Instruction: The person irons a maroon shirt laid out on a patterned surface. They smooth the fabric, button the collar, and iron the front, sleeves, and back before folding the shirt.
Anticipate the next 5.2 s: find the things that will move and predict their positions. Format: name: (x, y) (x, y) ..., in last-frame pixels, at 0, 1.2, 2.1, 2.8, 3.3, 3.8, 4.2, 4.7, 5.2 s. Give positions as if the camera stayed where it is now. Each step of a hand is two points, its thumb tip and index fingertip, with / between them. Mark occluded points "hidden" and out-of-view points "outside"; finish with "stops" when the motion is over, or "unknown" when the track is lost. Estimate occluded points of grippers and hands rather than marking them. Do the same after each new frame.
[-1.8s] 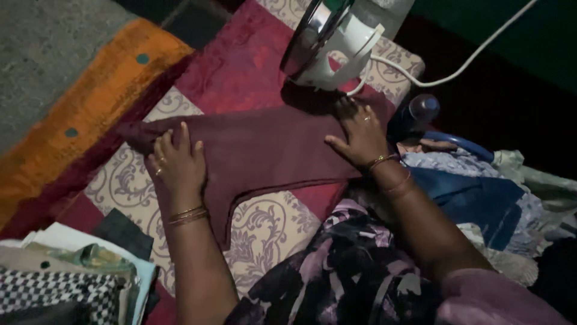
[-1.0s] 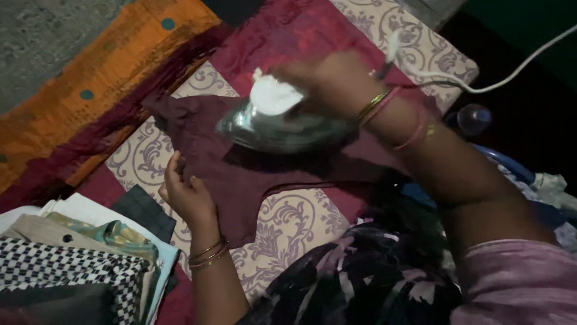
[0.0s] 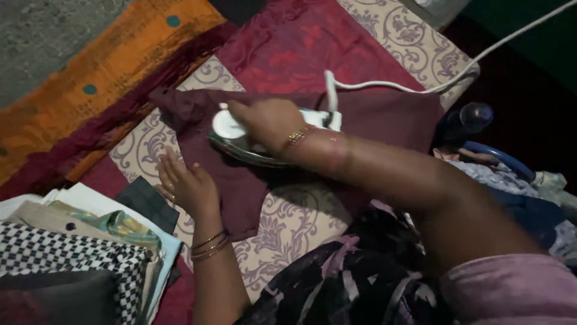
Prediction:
white electric iron: (270, 137) (412, 154) (371, 133) (420, 137) (412, 144) (431, 152) (466, 141) (454, 122) (464, 188)
left hand: (198, 164)/(162, 148) (222, 163)/(191, 142) (296, 186)/(251, 133) (294, 189)/(254, 132) (340, 192)/(338, 170) (339, 184)/(339, 177) stops
right hand: (244, 124)/(234, 107) (388, 158)/(373, 122) (349, 133)/(341, 94) (394, 134)/(393, 95) (386, 149)/(376, 110) (405, 158)/(399, 117) (443, 129)/(469, 93) (434, 96)/(460, 73) (438, 180)/(453, 136)

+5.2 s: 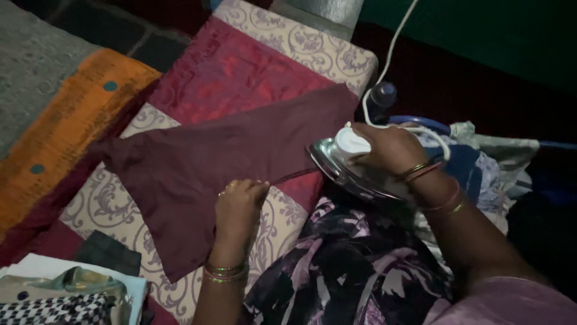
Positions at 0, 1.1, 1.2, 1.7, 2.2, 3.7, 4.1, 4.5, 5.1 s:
white electric iron: (362, 164) (292, 19) (289, 19) (287, 27) (287, 27) (268, 27) (210, 147) (173, 160) (217, 150)
maroon shirt: (230, 155) (230, 155) (230, 155) (234, 160) (193, 98) (204, 180) stops
left hand: (266, 191)/(266, 188) (272, 206)/(253, 173) (270, 205)/(252, 173) (172, 154)/(161, 117) (89, 139)/(92, 129) (168, 202)/(105, 201) (124, 224)/(95, 209) (174, 192)/(116, 192) (193, 197)/(147, 187)
right hand: (350, 164)/(351, 123) (299, 35)/(323, 12) (299, 37)/(325, 12) (301, 102)/(298, 89) (336, 68)/(334, 69) (271, 34)/(297, 9) (199, 150)/(189, 124) (153, 166)/(138, 138) (199, 150)/(186, 120)

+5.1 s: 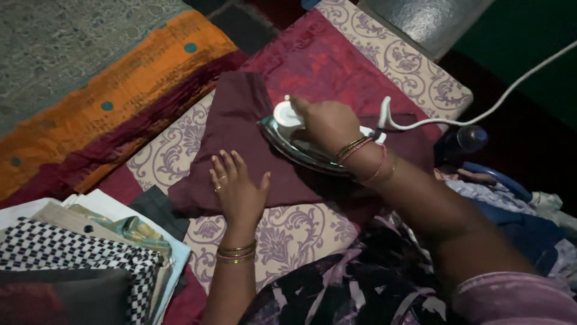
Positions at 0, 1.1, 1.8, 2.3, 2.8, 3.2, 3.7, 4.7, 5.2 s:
white electric iron: (317, 138) (303, 129) (377, 142) (426, 155) (377, 149) (323, 130) (383, 160) (294, 181) (357, 186)
left hand: (268, 173)/(232, 151) (270, 174)/(233, 152) (278, 178)/(242, 146) (277, 178)/(242, 146) (286, 187)/(236, 146) (284, 187)/(235, 144) (280, 184)/(237, 148) (173, 179)/(186, 138) (250, 171)/(230, 143)
right hand: (296, 132)/(294, 101) (282, 123)/(274, 95) (361, 142)/(357, 102) (405, 156)/(403, 116) (361, 156)/(343, 124) (306, 130)/(300, 92) (371, 167)/(351, 134) (270, 196)/(256, 159) (332, 195)/(321, 157)

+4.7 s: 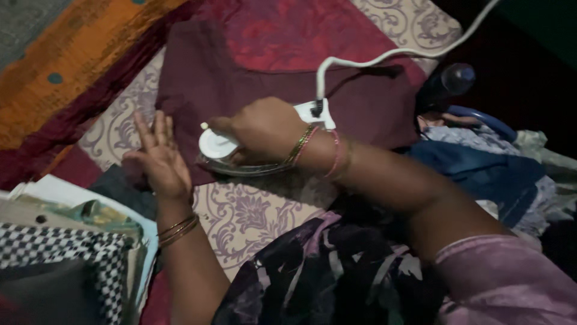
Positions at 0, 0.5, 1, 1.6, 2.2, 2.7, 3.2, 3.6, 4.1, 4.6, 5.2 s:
white electric iron: (260, 144) (335, 142) (409, 137) (428, 23) outside outside outside stops
maroon shirt: (263, 113) (263, 113) (263, 113) (263, 113) (263, 113) (263, 113) (262, 121) (264, 123) (308, 121) (319, 104) (316, 119)
left hand: (125, 156)/(137, 111) (214, 139)/(188, 112) (220, 141)/(208, 116) (266, 150)/(246, 122) (267, 151)/(247, 123) (196, 184)/(198, 177) (176, 167)/(173, 168) (160, 157)/(159, 151) (280, 159)/(264, 117) (345, 164)/(339, 127) (257, 133)/(245, 125)
right hand: (234, 162)/(213, 125) (300, 154)/(285, 115) (399, 149)/(382, 115) (392, 41)/outside outside (360, 10)/outside (373, 84)/(396, 59) (371, 81)/(384, 69) (352, 93)/(353, 54) (346, 93)/(341, 62) (354, 112)/(356, 55)

